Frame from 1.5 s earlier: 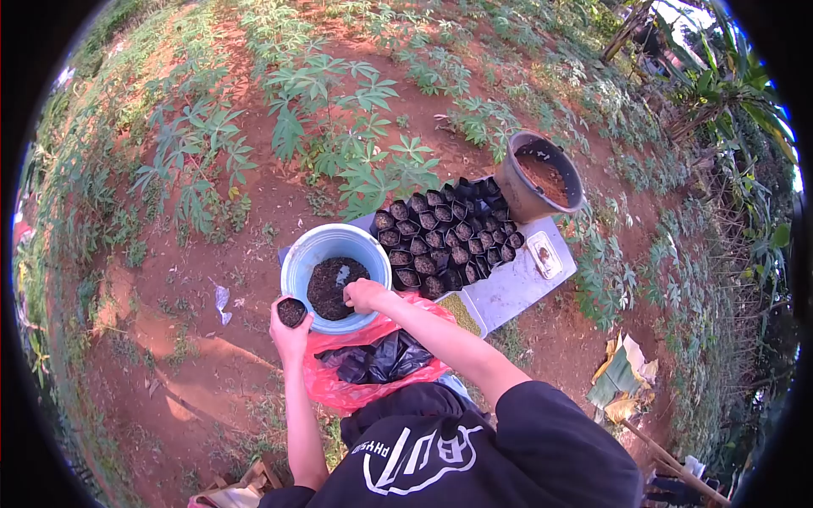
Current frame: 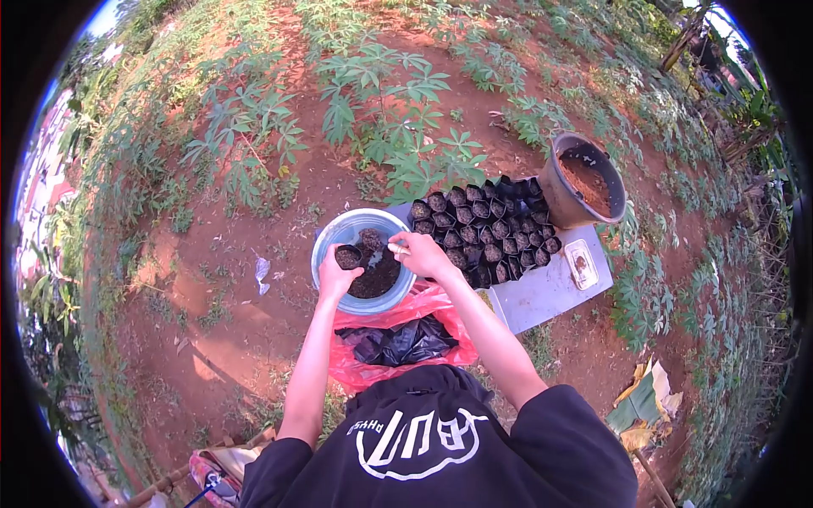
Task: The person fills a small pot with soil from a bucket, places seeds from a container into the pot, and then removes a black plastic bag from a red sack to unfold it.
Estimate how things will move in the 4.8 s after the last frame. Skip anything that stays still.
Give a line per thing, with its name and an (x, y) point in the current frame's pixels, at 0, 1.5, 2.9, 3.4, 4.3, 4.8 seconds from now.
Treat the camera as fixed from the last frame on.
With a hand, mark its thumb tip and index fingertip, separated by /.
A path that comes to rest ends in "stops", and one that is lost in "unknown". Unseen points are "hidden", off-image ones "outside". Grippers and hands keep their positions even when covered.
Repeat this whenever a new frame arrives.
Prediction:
small black polybag pot: (347, 258) (346, 259) (333, 268) (334, 267) (396, 283) (501, 319)
small trowel with pale handle: (381, 244) (388, 258) (382, 263) (383, 262) (452, 280) (543, 312)
left hand: (361, 271)/(344, 249) (362, 268)/(345, 249) (351, 275)/(332, 255) (351, 276)/(332, 257) (419, 295)/(403, 270) (516, 330)/(505, 309)
right hand: (398, 256)/(392, 242) (399, 274)/(398, 267) (389, 275)/(389, 273) (392, 281)/(391, 274) (477, 292)/(470, 286) (551, 327)/(547, 316)

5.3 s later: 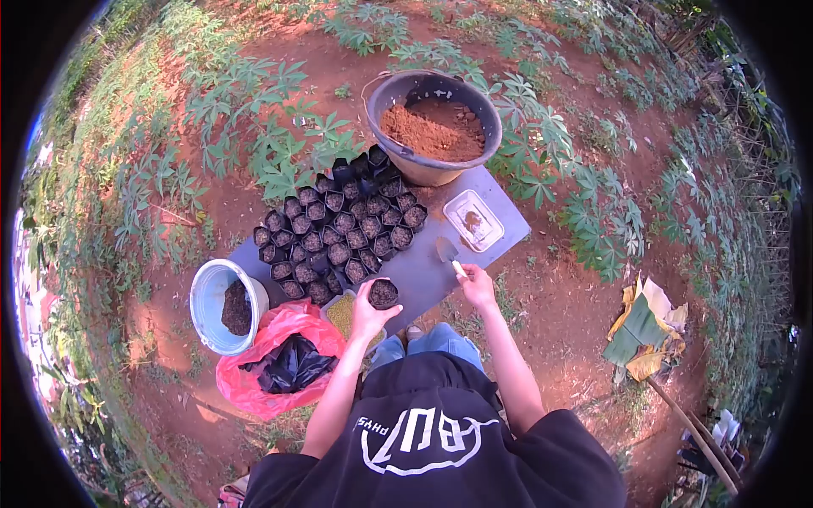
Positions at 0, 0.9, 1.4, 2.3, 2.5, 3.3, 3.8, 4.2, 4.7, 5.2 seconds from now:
small black polybag pot: (382, 295) (424, 271) stops
small trowel with pale handle: (452, 259) (471, 224) stops
left hand: (400, 309)/(385, 282) (443, 268)/(419, 250) (424, 263)/(415, 260) (428, 269)/(415, 265) (429, 270)/(416, 265) (422, 267)/(413, 265) (427, 268)/(416, 264) (431, 268)/(417, 263) (428, 268)/(417, 263) (423, 267)/(416, 266)
right hand: (459, 276)/(461, 267) (454, 245)/(449, 234) (431, 261)/(424, 246) (430, 258)/(426, 247) (428, 259)/(425, 248) (431, 261)/(424, 247) (437, 260)/(427, 247) (438, 261)/(428, 246) (440, 262)/(426, 245) (434, 258)/(426, 240)

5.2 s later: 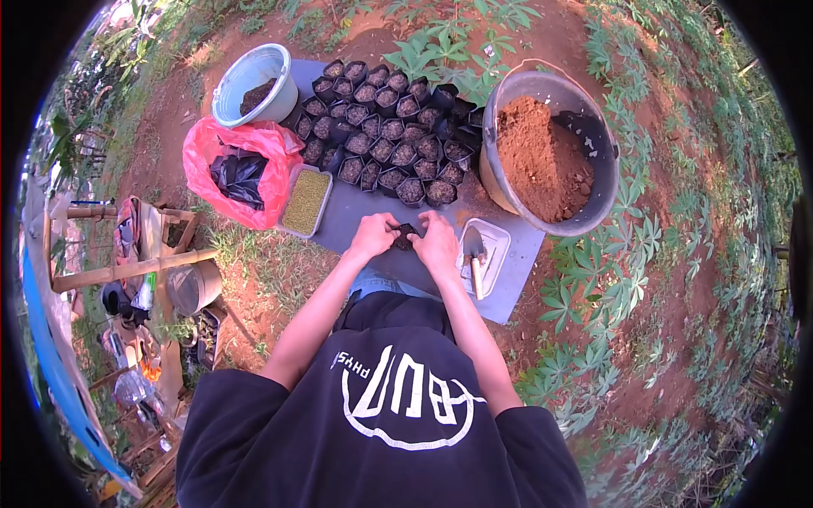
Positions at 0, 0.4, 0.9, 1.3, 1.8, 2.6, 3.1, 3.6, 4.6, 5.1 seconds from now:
left hand: (397, 233)/(396, 226) (403, 227)/(402, 221) (363, 223)/(360, 221) (300, 222)/(296, 210) (294, 219)/(297, 217) (287, 218)/(295, 211) (284, 221)/(290, 210) (283, 218)/(289, 207) (317, 220)/(321, 207) (322, 224)/(326, 212)
right hand: (410, 238)/(423, 219) (413, 229)/(425, 215) (406, 233)/(412, 221) (335, 241)/(338, 227) (306, 215)/(307, 204) (301, 207)/(303, 204) (293, 207)/(297, 202) (295, 208)/(299, 203) (402, 236)/(407, 232) (405, 237)/(411, 234)

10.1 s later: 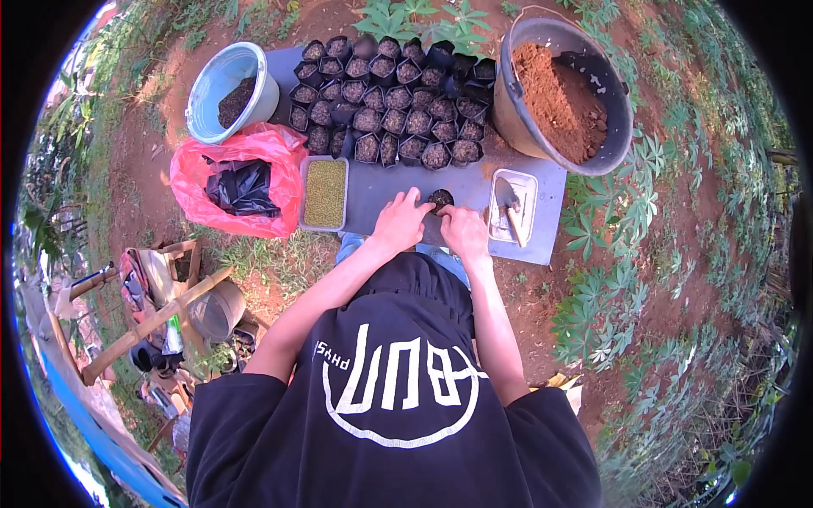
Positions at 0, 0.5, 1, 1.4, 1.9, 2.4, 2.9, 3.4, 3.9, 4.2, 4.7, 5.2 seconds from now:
left hand: (417, 228)/(430, 206) (418, 225)/(433, 202) (419, 225)/(436, 195) (419, 227)/(436, 200) (417, 227)/(430, 200) (316, 216)/(314, 211) (296, 214)/(303, 206) (288, 217)/(300, 215) (287, 217)/(299, 216) (292, 217)/(302, 215) (294, 218)/(304, 217) (302, 221)/(307, 217)
right hand: (449, 215)/(443, 212) (455, 209)/(450, 198) (453, 214)/(450, 199) (453, 219)/(448, 202) (447, 220)/(444, 203) (346, 215)/(342, 197) (313, 216)/(312, 175) (312, 208)/(318, 188) (317, 182)/(329, 187) (316, 181)/(331, 189) (314, 185)/(330, 188) (317, 200)/(319, 177)

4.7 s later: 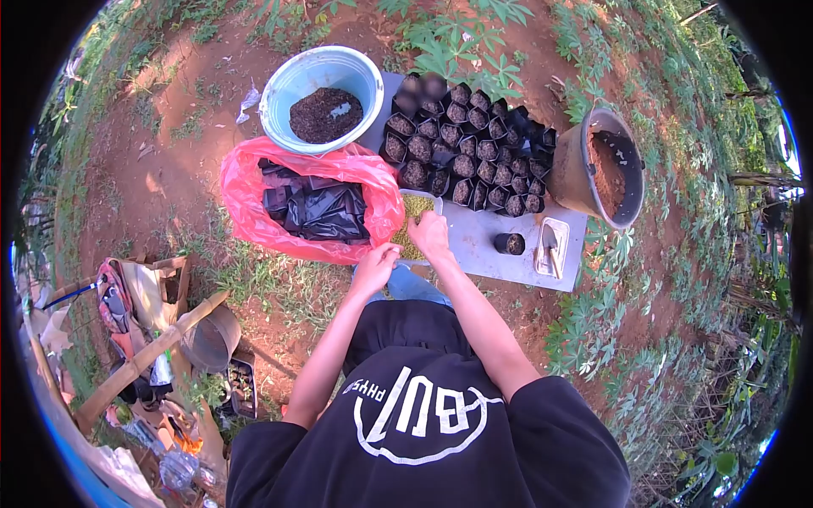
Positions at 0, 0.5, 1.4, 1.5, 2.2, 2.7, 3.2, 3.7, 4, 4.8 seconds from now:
left hand: (396, 250)/(400, 249) (401, 254)/(401, 250) (392, 249)/(394, 243) (395, 251)/(397, 243) (422, 239)/(421, 237) (437, 237)/(432, 233) (519, 248)/(522, 242) (514, 248)/(515, 238) (514, 252)/(515, 238) (511, 261)/(515, 232)
right hand: (410, 219)/(421, 223) (407, 233)/(411, 210) (418, 238)/(418, 228) (418, 238)/(417, 223) (481, 269)/(480, 255) (512, 283)/(508, 272) (535, 283)/(532, 274) (532, 285)/(529, 276) (533, 287)/(531, 279) (557, 266)/(562, 256)

